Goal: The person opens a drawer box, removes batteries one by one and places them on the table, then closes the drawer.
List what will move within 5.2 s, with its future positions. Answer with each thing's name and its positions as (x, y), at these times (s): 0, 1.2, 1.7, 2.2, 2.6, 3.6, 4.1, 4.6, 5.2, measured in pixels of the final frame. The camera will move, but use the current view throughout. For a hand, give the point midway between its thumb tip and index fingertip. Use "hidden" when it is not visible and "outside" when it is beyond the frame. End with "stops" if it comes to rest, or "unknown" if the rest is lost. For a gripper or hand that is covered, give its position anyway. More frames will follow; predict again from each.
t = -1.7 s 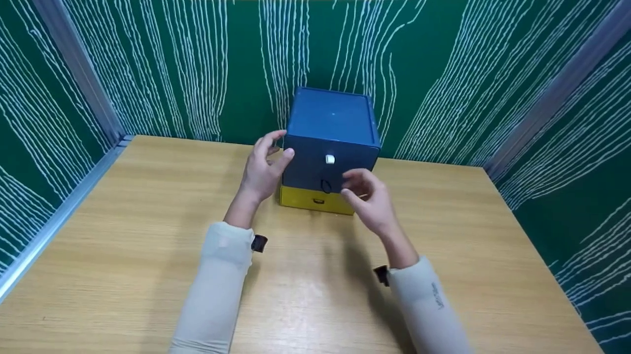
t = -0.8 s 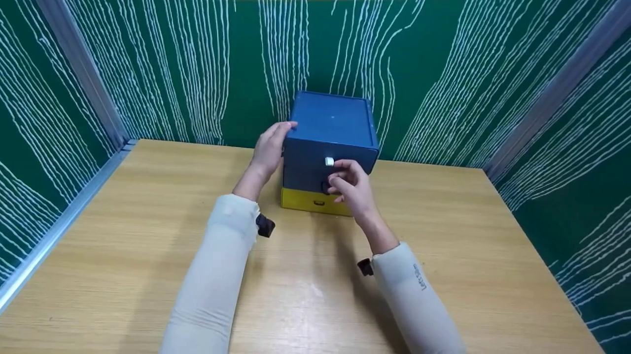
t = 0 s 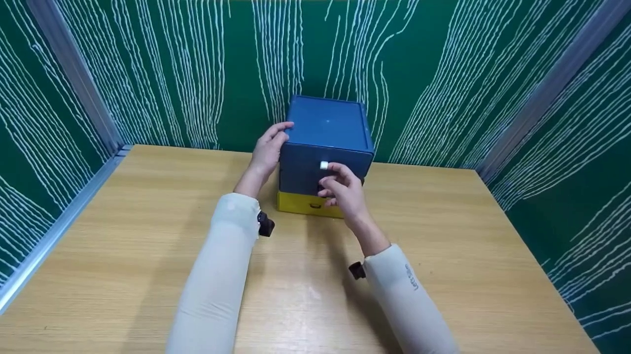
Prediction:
blue drawer with white pull tab: (325, 161) (327, 169) (327, 170) (327, 173) (328, 177) (328, 184) stops
right hand: (338, 171) (340, 181) (340, 185) (341, 190) (342, 195) (342, 207) (343, 212) (344, 214) (376, 204)

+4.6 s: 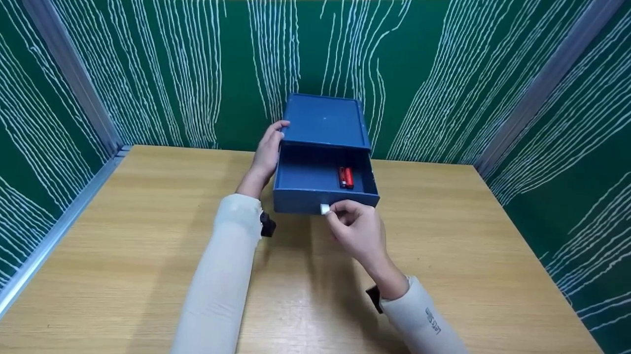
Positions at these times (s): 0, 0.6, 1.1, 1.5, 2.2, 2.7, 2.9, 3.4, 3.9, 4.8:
right hand: (342, 210) (372, 199) (378, 172) (370, 168) (362, 171) (361, 174) stops

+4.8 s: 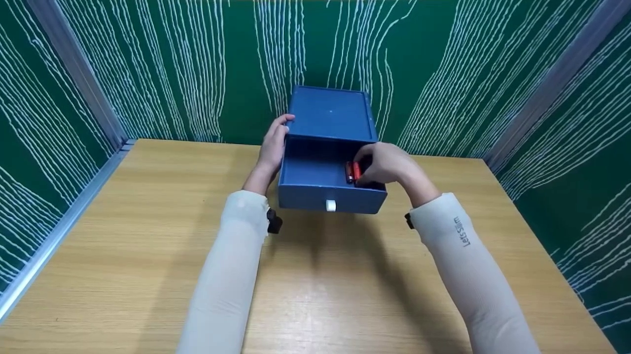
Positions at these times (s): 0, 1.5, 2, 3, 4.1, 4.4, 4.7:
bright red battery: (357, 171) (363, 158) (370, 157) (385, 157) (385, 170) stops
right hand: (369, 171) (375, 158) (380, 157) (395, 157) (394, 169) (393, 172) (392, 175)

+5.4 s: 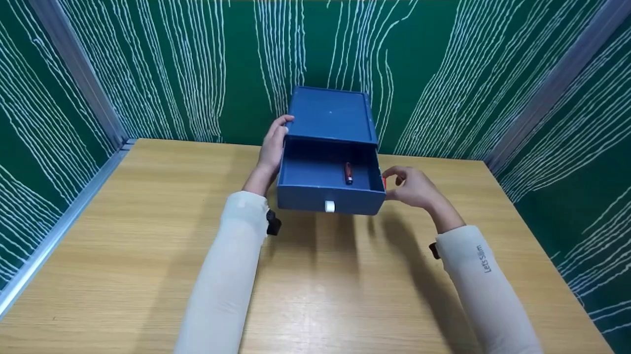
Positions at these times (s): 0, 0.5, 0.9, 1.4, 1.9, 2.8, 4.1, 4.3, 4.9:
bright red battery: (385, 183) (384, 191) (384, 197) (384, 204) (384, 207) (384, 211) (383, 216) stops
right hand: (393, 184) (392, 188) (391, 193) (394, 198) (395, 204) (396, 210) stops

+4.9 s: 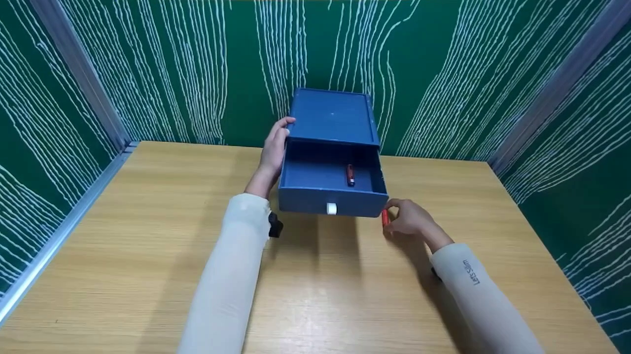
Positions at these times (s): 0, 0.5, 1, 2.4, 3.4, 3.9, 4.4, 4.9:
right hand: (397, 217) (398, 206) (396, 196) (401, 173) (397, 156) (385, 158) (372, 164) (366, 170)

